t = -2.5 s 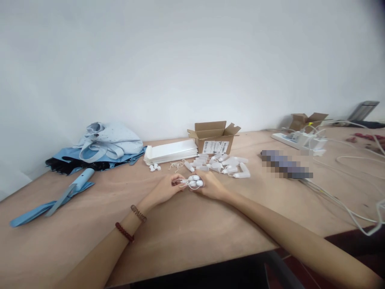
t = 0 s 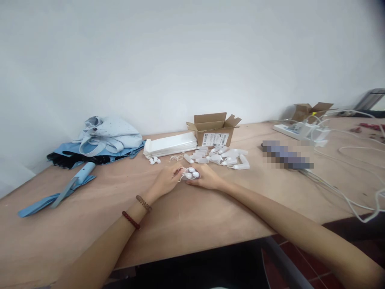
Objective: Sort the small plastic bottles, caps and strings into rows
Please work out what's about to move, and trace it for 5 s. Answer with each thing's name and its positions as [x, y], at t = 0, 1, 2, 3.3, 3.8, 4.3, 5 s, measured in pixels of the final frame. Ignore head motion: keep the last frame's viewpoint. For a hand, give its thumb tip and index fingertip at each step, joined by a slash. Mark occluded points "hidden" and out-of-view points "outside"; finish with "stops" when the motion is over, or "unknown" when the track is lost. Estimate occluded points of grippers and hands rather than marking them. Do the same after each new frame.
left hand: [184, 170]/[182, 176] [184, 172]/[185, 170] [188, 180]/[188, 176] [181, 177]/[180, 176] [182, 178]/[186, 175] [187, 178]/[183, 180] [188, 176]/[181, 182]

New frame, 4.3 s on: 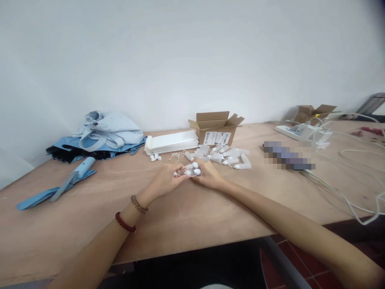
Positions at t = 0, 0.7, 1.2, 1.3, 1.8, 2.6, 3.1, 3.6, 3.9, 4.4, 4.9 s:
left hand: [188, 175]/[184, 178] [189, 174]/[182, 179] [189, 173]/[184, 179] [189, 172]/[183, 182] [189, 173]/[182, 180] [176, 159]/[173, 164] [194, 173]/[196, 171] [194, 177]/[197, 174] [193, 176]/[196, 174] [190, 172]/[193, 173] [191, 173]/[194, 175]

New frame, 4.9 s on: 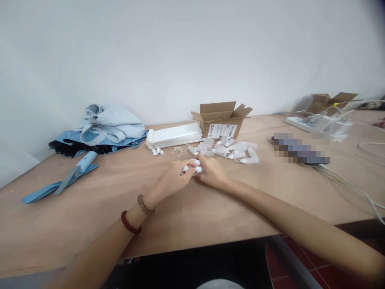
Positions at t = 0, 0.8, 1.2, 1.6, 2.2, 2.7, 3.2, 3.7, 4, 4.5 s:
handful of small white caps: [185, 169] [184, 167] [183, 169] [184, 168] hidden hidden hidden hidden [174, 163] [176, 164]
left hand: [195, 168]/[198, 170] [194, 167]/[192, 171] [195, 168]/[194, 174] [198, 168]/[191, 177] [199, 168]/[188, 175] [200, 168]/[193, 179] [197, 165]/[191, 178] [191, 161]/[188, 172] [182, 153]/[183, 159] [190, 161]/[190, 160]

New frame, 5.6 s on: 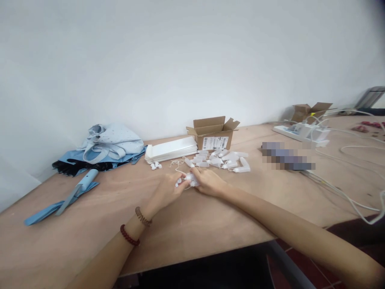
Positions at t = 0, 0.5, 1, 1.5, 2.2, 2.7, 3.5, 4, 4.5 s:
handful of small white caps: [179, 182] [179, 182] hidden hidden [176, 180] [176, 178] [173, 178] [162, 173] [153, 169]
bunch of thin white strings: [181, 173] [183, 180] [182, 178] [183, 179] [183, 181] [183, 182] [182, 184] [180, 181] [180, 181]
left hand: [189, 181]/[188, 182] [189, 178]/[186, 185] [189, 180]/[188, 180] [188, 179]/[187, 178] [187, 176]/[186, 184] stops

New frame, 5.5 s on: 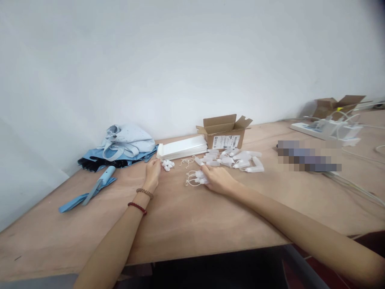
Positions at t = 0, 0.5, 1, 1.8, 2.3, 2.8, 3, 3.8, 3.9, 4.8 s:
bunch of small translucent plastic bottles: [201, 177] [201, 177] [202, 176] [202, 172] [215, 157] [213, 156] [214, 156] [207, 171] [208, 166] [212, 149]
bunch of thin white strings: [191, 179] [191, 179] [192, 178] [196, 177] [188, 168] [190, 166] [184, 158] hidden hidden [188, 161]
left hand: [162, 159]/[162, 160] [170, 170]/[164, 162] unknown
right hand: [207, 179]/[203, 173] [208, 179]/[203, 173] [207, 179]/[203, 172] [207, 170]/[200, 164] [223, 159]/[214, 152] [208, 164]/[212, 161] [210, 164]/[213, 161] [207, 176]/[204, 171] [207, 173]/[207, 167] [209, 152]/[212, 146]

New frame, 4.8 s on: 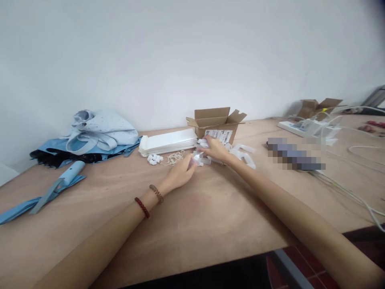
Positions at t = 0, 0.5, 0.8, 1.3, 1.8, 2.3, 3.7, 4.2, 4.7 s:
bunch of small translucent plastic bottles: [203, 144] [215, 153] stops
small white-capped plastic bottle: [195, 160] [199, 163] [195, 165] stops
left hand: [196, 162]/[194, 165] [200, 164]/[197, 167] [197, 167]/[193, 171] [198, 169]/[194, 172] [198, 169]/[194, 171] [199, 169]/[195, 172] [199, 169]/[195, 173] [199, 169]/[194, 173] [202, 168]/[198, 176]
right hand: [200, 148]/[203, 141] [214, 129]/[214, 141] [227, 137]/[225, 140] [237, 160]/[233, 160] [237, 162]/[232, 158] [247, 167]/[244, 165] unknown

